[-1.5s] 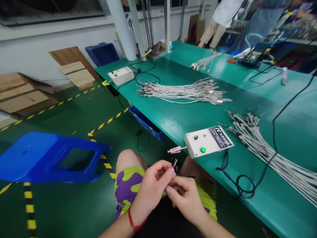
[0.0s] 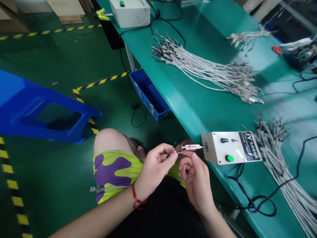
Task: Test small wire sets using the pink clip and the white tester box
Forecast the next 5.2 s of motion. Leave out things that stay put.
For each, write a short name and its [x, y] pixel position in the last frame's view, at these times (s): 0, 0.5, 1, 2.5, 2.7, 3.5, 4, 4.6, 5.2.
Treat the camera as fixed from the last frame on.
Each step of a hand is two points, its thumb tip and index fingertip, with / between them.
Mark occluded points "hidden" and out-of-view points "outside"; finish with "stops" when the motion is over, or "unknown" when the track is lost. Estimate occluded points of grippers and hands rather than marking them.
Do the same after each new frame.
grey cable with thin colored wire ends: [171, 153] [171, 147] [170, 150] [173, 152] [173, 152] [174, 152] [173, 154] [169, 159] [174, 173]
left hand: [179, 153]/[176, 156] [179, 146]/[177, 149] [178, 150]/[179, 150] [180, 152]/[177, 157] [180, 152]/[177, 157] [180, 152]/[178, 155] [180, 153]/[178, 156] [177, 158]/[176, 161] [184, 173]/[181, 175]
right hand: [192, 153]/[182, 153] [200, 146]/[185, 141] [199, 151]/[191, 145] [198, 151]/[192, 145] [198, 151]/[192, 145] [204, 179]/[218, 168] unknown

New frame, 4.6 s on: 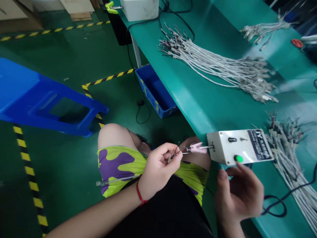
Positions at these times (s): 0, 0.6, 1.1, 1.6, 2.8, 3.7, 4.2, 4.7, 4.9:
grey cable with thin colored wire ends: [174, 155] [179, 168] [181, 170] [181, 169] [174, 148] stops
left hand: [182, 154]/[181, 157] [189, 170]/[186, 171] [189, 173]/[188, 174] [188, 173]/[188, 178] [182, 148]/[183, 148] [185, 148]/[186, 149] stops
right hand: [218, 170]/[237, 163] [192, 170]/[193, 169] [190, 169]/[192, 170] [193, 173]/[196, 170] [204, 149]/[196, 142] [203, 149]/[197, 141] [203, 149]/[195, 142] [206, 169]/[221, 160] [218, 162]/[243, 156]

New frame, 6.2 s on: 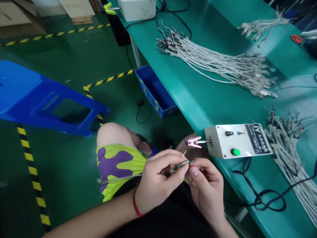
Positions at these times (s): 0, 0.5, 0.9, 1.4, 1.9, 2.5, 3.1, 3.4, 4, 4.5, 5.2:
grey cable with thin colored wire ends: [178, 166] [178, 162] [175, 154] [169, 147] [169, 144] [169, 144] [170, 144] [174, 145] stops
left hand: [185, 166]/[188, 168] [185, 161]/[186, 164] [184, 152]/[184, 155] [178, 145]/[178, 145] [177, 142]/[178, 143] [177, 141]/[177, 143] [179, 142]/[179, 143] [182, 144]/[182, 144] stops
right hand: [191, 170]/[192, 165] [191, 163]/[190, 163] [196, 148]/[189, 148] [198, 145]/[195, 136] [199, 142]/[194, 140] [201, 146]/[199, 143] [202, 143]/[196, 142] stops

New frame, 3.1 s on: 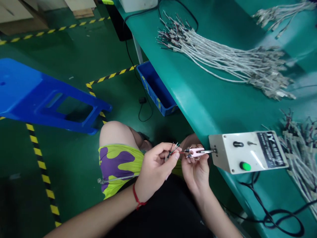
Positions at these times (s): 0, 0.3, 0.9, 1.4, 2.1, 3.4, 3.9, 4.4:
grey cable with thin colored wire ends: [170, 153] [174, 155] [175, 155] [175, 155] [176, 156] [173, 156] [172, 164] [180, 178]
left hand: [180, 152]/[180, 152] [183, 154]/[183, 154] [183, 154]/[183, 155] [184, 153]/[183, 155] [184, 154]/[184, 155] [180, 155]/[180, 158] [180, 162]/[182, 166] [189, 180]/[188, 184]
right hand: [207, 154]/[199, 150] [207, 153]/[199, 152] [206, 153]/[199, 152] [207, 153]/[198, 150] [207, 154]/[198, 150] [221, 172]/[246, 168] [205, 176]/[209, 171] [192, 180]/[194, 178]

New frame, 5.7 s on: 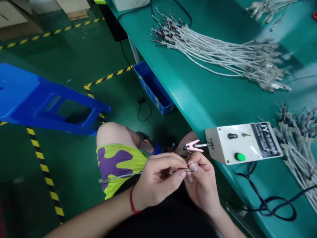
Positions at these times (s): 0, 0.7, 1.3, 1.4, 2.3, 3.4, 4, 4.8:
grey cable with thin colored wire ends: [177, 170] [178, 168] [177, 171] [177, 171] [181, 166] [176, 170] [171, 163] [171, 148]
left hand: [186, 173]/[192, 176] [184, 170]/[190, 172] [185, 174]/[191, 175] [184, 173]/[190, 175] [183, 168]/[186, 176] [182, 173]/[181, 178] [180, 163]/[180, 164] [178, 149]/[177, 149]
right hand: [190, 164]/[191, 169] [186, 173]/[190, 170] [189, 174]/[191, 173] [189, 174]/[191, 173] [188, 169]/[189, 170] [188, 170]/[190, 169] [193, 158]/[185, 156] [202, 146]/[196, 139]

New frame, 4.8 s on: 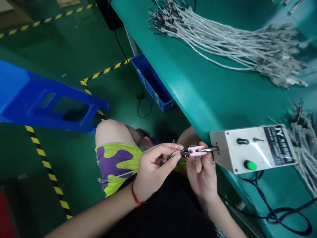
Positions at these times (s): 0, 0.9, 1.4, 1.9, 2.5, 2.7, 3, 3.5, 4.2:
grey cable with thin colored wire ends: [172, 155] [174, 154] [174, 155] [173, 156] [169, 160] [171, 166] [174, 175] [176, 182] [176, 180]
left hand: [179, 156]/[179, 156] [181, 155]/[183, 156] [182, 155]/[183, 157] [181, 155]/[182, 156] [179, 158]/[180, 161] [180, 164]/[180, 168] [182, 177]/[185, 181] [186, 184]/[189, 187] [184, 181]/[189, 183]
right hand: [206, 151]/[200, 143] [208, 152]/[201, 144] [208, 153]/[198, 141] [222, 172]/[248, 166] [226, 175]/[252, 169] unknown

